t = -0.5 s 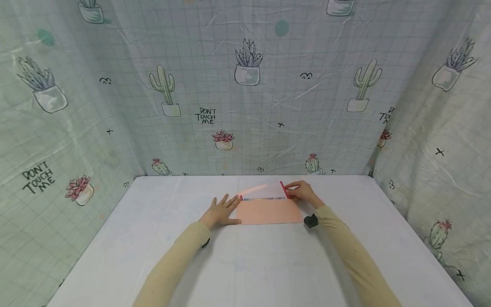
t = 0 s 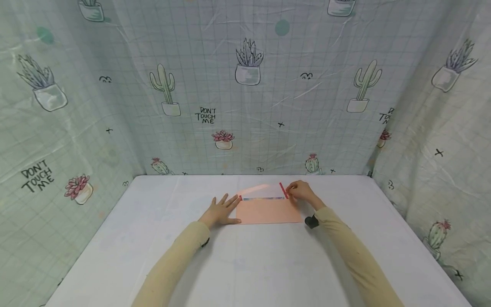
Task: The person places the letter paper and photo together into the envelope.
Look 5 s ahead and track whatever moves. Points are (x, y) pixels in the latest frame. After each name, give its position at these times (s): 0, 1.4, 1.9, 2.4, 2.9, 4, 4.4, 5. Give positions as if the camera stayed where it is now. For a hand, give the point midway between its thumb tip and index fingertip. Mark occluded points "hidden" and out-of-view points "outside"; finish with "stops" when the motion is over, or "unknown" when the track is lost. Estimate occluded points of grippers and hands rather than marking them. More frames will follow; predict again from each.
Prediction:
right hand: (287, 192) (257, 195) (256, 196) (257, 198) (259, 202) stops

